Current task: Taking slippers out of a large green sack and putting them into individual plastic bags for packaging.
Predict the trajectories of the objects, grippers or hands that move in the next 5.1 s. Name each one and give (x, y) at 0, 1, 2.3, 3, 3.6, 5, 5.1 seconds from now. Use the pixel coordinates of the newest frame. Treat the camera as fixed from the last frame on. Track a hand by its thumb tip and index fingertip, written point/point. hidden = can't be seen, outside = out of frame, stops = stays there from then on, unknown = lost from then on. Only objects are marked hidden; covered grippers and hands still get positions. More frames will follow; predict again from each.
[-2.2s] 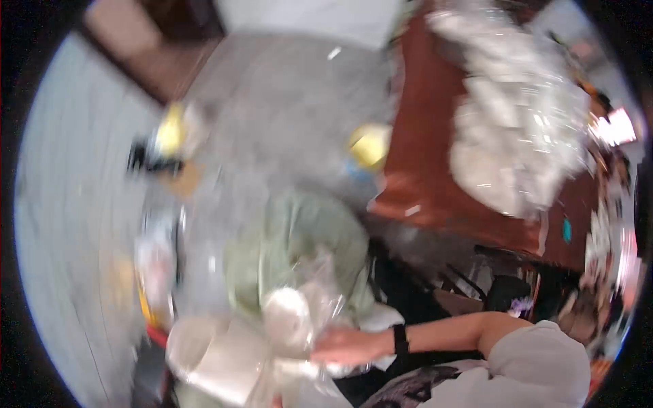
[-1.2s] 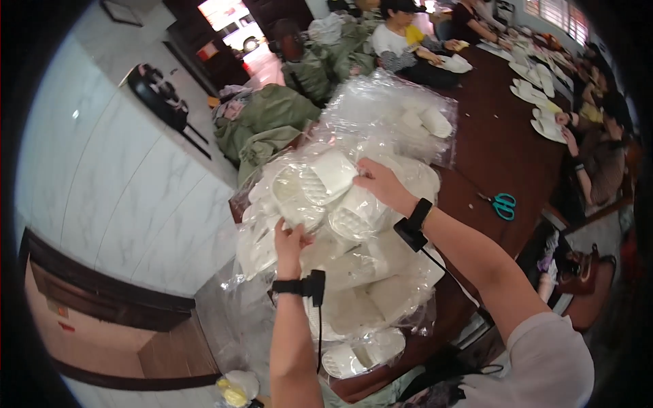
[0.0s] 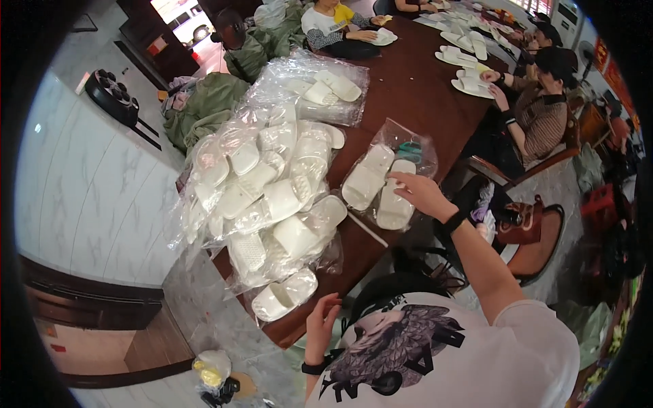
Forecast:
first pair of white slippers: (382, 186) (379, 186) (401, 164) (393, 173) (416, 123) (437, 82) (437, 82)
second pair of white slippers: (227, 158) (227, 158) (227, 158) (227, 158) (227, 158) (223, 140) (244, 121)
clear plastic bag: (388, 173) (383, 181) (378, 182) (381, 176) (376, 179) (373, 122) (373, 122)
clear plastic bag: (225, 153) (225, 153) (225, 153) (225, 153) (225, 153) (225, 135) (246, 116)
left hand: (336, 306)/(334, 295) (384, 232)/(358, 207) (385, 230)/(359, 207) (383, 232)/(357, 210) (384, 230)/(359, 206) (241, 103)/(221, 108) (268, 80)/(235, 85)
right hand: (399, 189)/(394, 174) (402, 156)/(399, 156) (409, 133)/(408, 135) (403, 144)/(404, 144) (430, 94)/(428, 92) (394, 173)/(382, 162) (378, 165)/(365, 149)

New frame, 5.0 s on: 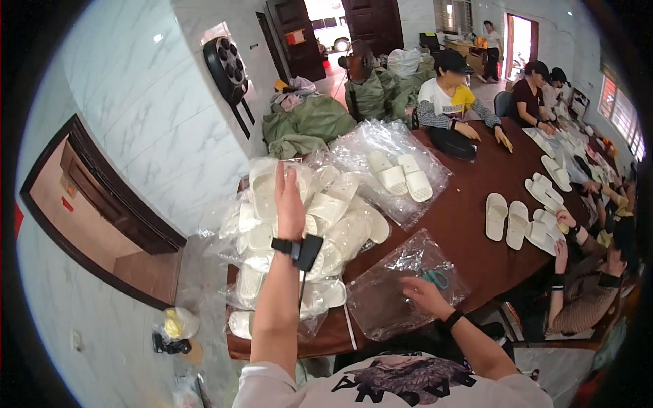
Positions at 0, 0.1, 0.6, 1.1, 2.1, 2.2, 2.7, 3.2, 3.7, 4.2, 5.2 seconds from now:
second pair of white slippers: (278, 189) (295, 189) (377, 244) (400, 297) (392, 298) (392, 297) (393, 302) (391, 296) (392, 300) (414, 287) (501, 225)
clear plastic bag: (281, 186) (299, 186) (395, 247) (412, 290) (404, 289) (403, 287) (407, 292) (407, 288) (404, 293) (397, 290) (383, 290)
left hand: (296, 174)/(285, 164) (316, 174)/(296, 157) (406, 319)/(415, 312) (357, 300)/(360, 301) (354, 301)/(358, 302) (354, 300)/(358, 302) (353, 305)/(358, 306) (352, 301)/(357, 303) (352, 302)/(356, 303) (350, 305)/(354, 307) (335, 291)/(327, 283)
right hand: (404, 296)/(400, 280) (390, 284)/(391, 262) (413, 247)/(410, 239) (436, 276)/(432, 268) (445, 280)/(444, 278) (436, 277)/(437, 275) (431, 285)/(432, 278) (464, 287)/(461, 287) (438, 279)/(436, 282) (452, 268)/(446, 271) (415, 297)/(405, 281)

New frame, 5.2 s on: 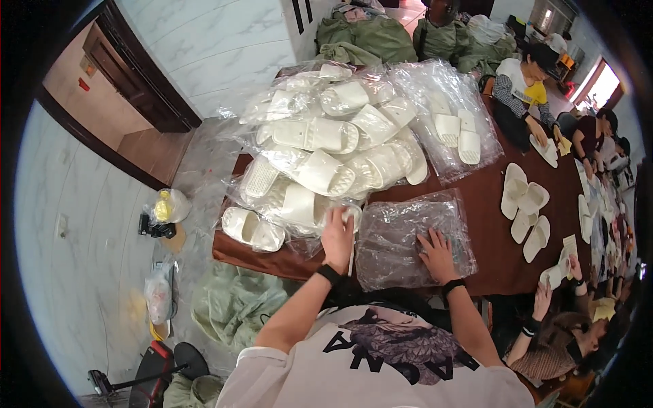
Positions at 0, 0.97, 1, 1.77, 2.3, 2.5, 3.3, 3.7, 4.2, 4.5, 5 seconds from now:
clear plastic bag: (413, 242) (447, 244) (447, 244) (447, 244) hidden hidden hidden hidden hidden hidden hidden
white slipper: (311, 135) (359, 189) (363, 192) (354, 182) (536, 141) (538, 158) (426, 242) stops
white slipper: (309, 169) (343, 216) (347, 219) (350, 232) (473, 136) (522, 166) (393, 212) stops
clear plastic bag: (298, 151) (372, 240) (373, 241) (376, 250) (433, 244) (441, 241) (441, 241) (427, 246) (412, 246) (416, 263) (421, 245)
left hand: (351, 219)/(345, 207) (349, 268)/(360, 269) (344, 269)/(354, 269) (350, 280)/(361, 276) (356, 237)/(363, 239) (358, 239)/(365, 234) (361, 241)/(363, 230) (362, 254)/(362, 250) (302, 331)/(301, 322) (335, 324)/(339, 320) (344, 289)/(348, 288)
right hand: (423, 256)/(420, 236) (425, 253)/(422, 237) (425, 251)/(423, 236) (361, 180)/(365, 170) (565, 131)/(563, 127) (580, 162)/(577, 154) (485, 233)/(485, 228) (469, 265)/(466, 263) (482, 268)/(484, 265) (489, 276)/(487, 274) (481, 274)/(486, 272)

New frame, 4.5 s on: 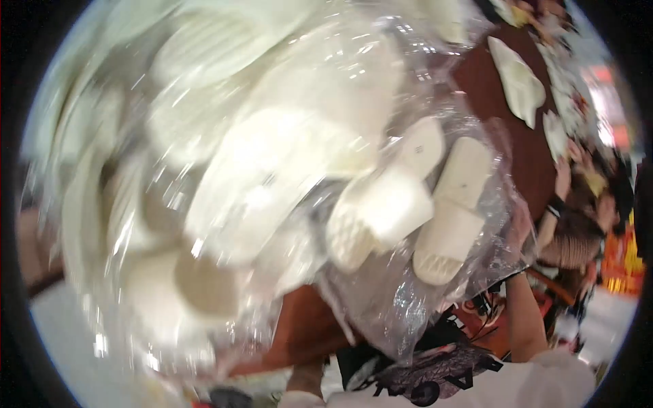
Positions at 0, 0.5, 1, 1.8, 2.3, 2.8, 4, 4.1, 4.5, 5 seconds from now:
white slipper: (451, 212) (451, 212) (451, 212) (452, 198) (431, 179) (429, 170) (429, 164) (430, 164) (428, 166) (439, 182)
clear plastic bag: (428, 235) (439, 217) (511, 316) (503, 316) (493, 288) (483, 287) (466, 234) (463, 232) (497, 288) (468, 295)
teal-handled scissors: hidden hidden hidden hidden (511, 254) (511, 254) (511, 254) (511, 254) (511, 254) (523, 221)
left hand: (322, 300)/(323, 291) (310, 263)/(313, 256) (279, 326)/(282, 317) (457, 197)/(450, 179) (429, 160)/(430, 158) (421, 151)/(441, 149) (433, 157)/(449, 163) (431, 156)/(446, 162) (440, 161)/(453, 167) (459, 200)/(461, 183)
right hand: (516, 204)/(509, 198) (514, 209)/(516, 203) (516, 211)/(522, 205) (506, 201)/(509, 188) (466, 201)/(476, 176) (482, 190)/(481, 166) (491, 162)/(492, 152) (489, 168)/(492, 162) (498, 198)/(496, 180) (500, 204)/(509, 193)

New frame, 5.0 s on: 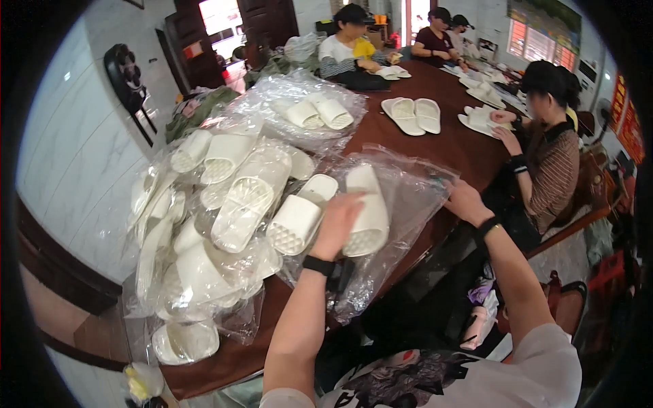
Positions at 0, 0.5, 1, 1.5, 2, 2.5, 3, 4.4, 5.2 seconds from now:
white slipper: (365, 209) (363, 213) (363, 213) (363, 213) (363, 213) (363, 213) (358, 214) (367, 169) (365, 226)
white slipper: (302, 214) (301, 214) (301, 215) (299, 217) (301, 217) (299, 217) (294, 225) (307, 207) (338, 232)
teal-handled scissors: (445, 188) (460, 189) (384, 189) (359, 198) (358, 197) (399, 168) (422, 185) stops
left hand: (357, 202)/(360, 195) (328, 205)/(329, 207) (325, 197)/(324, 197) (325, 196)/(321, 198) (327, 197)/(322, 197) (320, 188)/(318, 186) (203, 200)/(207, 189) (300, 226)/(304, 219) (308, 223)/(279, 188)
right hand: (443, 199)/(445, 187) (461, 194)/(466, 186) (402, 194)/(389, 174) (379, 201)/(372, 188) (374, 200)/(366, 187) (402, 173)/(404, 159) (373, 198)/(367, 186) (380, 186)/(372, 181) (409, 247)/(401, 240)

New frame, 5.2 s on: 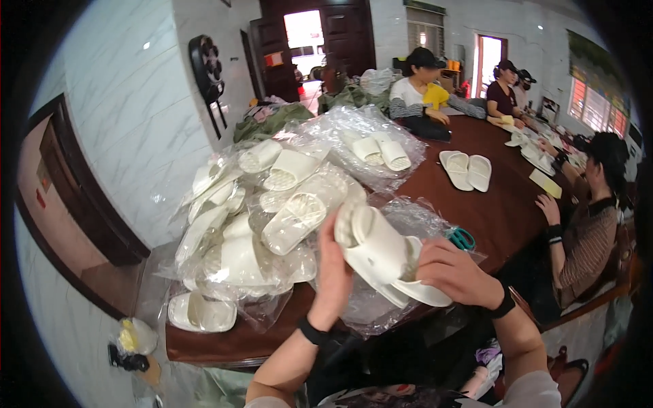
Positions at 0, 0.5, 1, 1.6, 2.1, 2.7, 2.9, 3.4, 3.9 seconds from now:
white slipper: (393, 255) (411, 261) (425, 183) (436, 181) stops
white slipper: (369, 255) (390, 226) (432, 189) (439, 185) stops
bagged pair of white slippers: (304, 212) (304, 212) (304, 212) (345, 194) (394, 214) (414, 257) (408, 256) (406, 261) (402, 261)
left hand: (347, 240)/(332, 207) (404, 267)/(392, 248) (392, 288)/(389, 273) (390, 283)/(388, 271) (328, 239)/(348, 237) (355, 256)/(365, 254) (349, 251)/(360, 252) (358, 256)/(357, 249) (354, 257)/(355, 250)
right hand: (426, 284)/(420, 276) (437, 241)/(436, 237) (427, 176)/(421, 162) (367, 151)/(354, 147) (419, 150)/(428, 155) (419, 175)/(400, 166) (438, 173)/(429, 166) (459, 263)/(458, 250) (439, 291)/(437, 254)

